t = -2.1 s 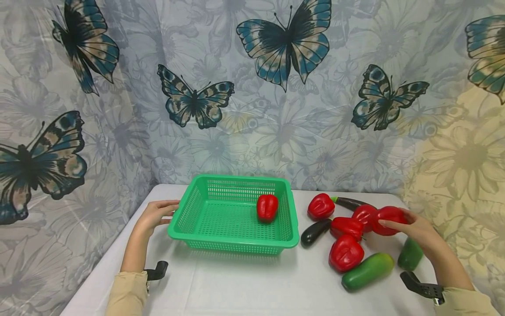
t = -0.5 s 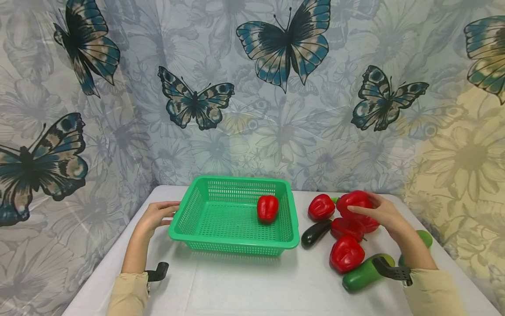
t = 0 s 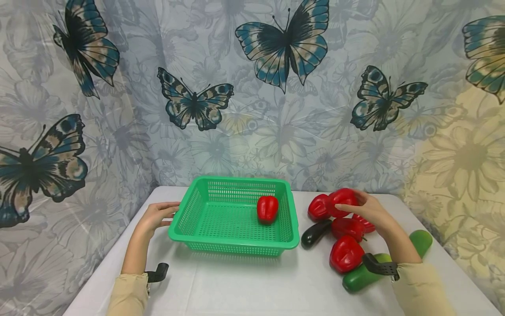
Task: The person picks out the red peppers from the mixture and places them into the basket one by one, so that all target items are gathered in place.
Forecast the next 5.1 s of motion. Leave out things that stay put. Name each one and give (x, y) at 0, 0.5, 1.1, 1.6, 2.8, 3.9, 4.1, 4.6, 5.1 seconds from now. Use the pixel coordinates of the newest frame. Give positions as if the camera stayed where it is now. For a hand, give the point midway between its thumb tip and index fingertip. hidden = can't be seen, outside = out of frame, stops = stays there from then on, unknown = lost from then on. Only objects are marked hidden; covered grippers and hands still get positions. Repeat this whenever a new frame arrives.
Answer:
red bell pepper: (342, 202) (331, 198) (318, 195) (308, 195) (290, 197) (278, 206) (277, 207) (272, 213) (269, 219)
right hand: (354, 197) (342, 193) (329, 190) (318, 189) (299, 192) (284, 201) (282, 202) (276, 207) (274, 212)

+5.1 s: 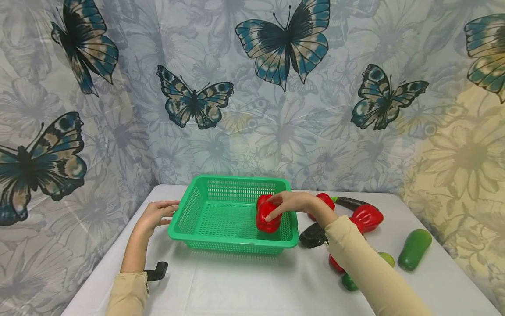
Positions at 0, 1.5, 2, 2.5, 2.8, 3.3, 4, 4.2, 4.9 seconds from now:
red bell pepper: (268, 218) (264, 228) (263, 228) (263, 228) (262, 228) (267, 230) stops
right hand: (274, 211) (267, 225) (266, 227) (267, 226) (267, 226) (269, 222) (273, 210) (275, 208) (289, 199)

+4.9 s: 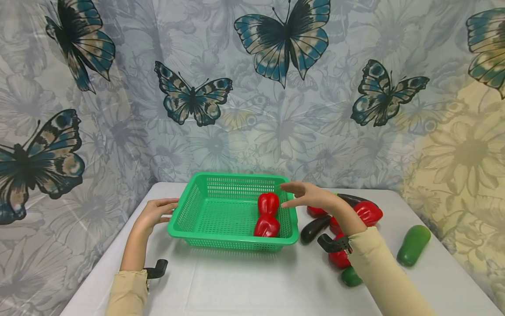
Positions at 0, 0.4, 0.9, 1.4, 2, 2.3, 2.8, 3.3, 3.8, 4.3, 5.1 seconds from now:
right hand: (289, 196) (300, 191) (318, 187) (338, 187) (360, 189) (368, 193) (379, 199) (383, 204) (381, 210) (382, 213) (385, 211)

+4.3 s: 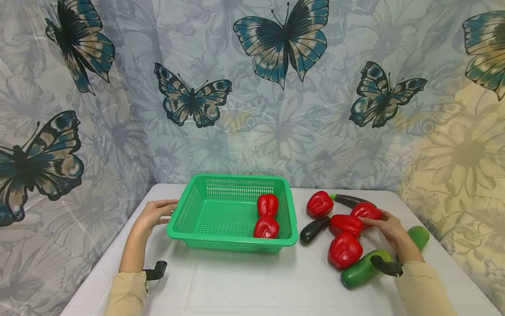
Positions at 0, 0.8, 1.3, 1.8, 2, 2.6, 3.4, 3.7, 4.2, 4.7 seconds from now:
red bell pepper: (365, 214) (368, 213) (367, 206) (365, 200) (359, 195) (341, 186) (314, 184) (306, 183) (294, 181) (285, 181)

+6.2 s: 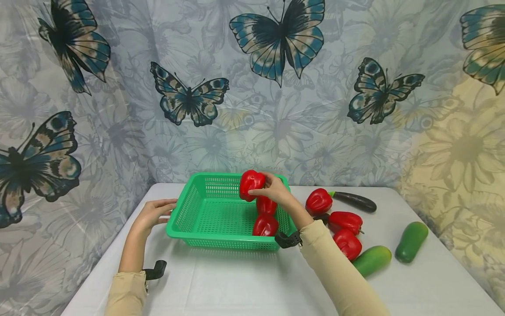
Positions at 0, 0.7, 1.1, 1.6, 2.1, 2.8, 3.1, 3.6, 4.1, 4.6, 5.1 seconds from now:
red bell pepper: (252, 185) (247, 190) (246, 192) (246, 193) (246, 195) (246, 196) (246, 196) (245, 198) stops
right hand: (261, 181) (256, 186) (254, 188) (252, 190) stops

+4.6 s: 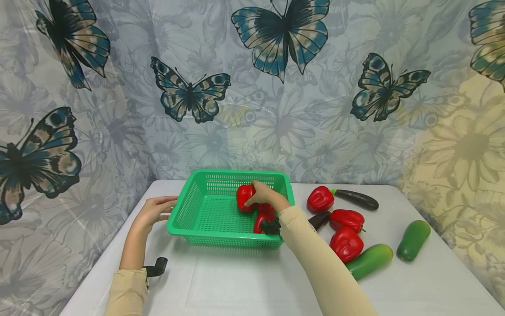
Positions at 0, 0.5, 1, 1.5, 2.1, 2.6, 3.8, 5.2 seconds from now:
right hand: (254, 194) (254, 190) (255, 185) (265, 182) (281, 175) (301, 174) (327, 189) (330, 195)

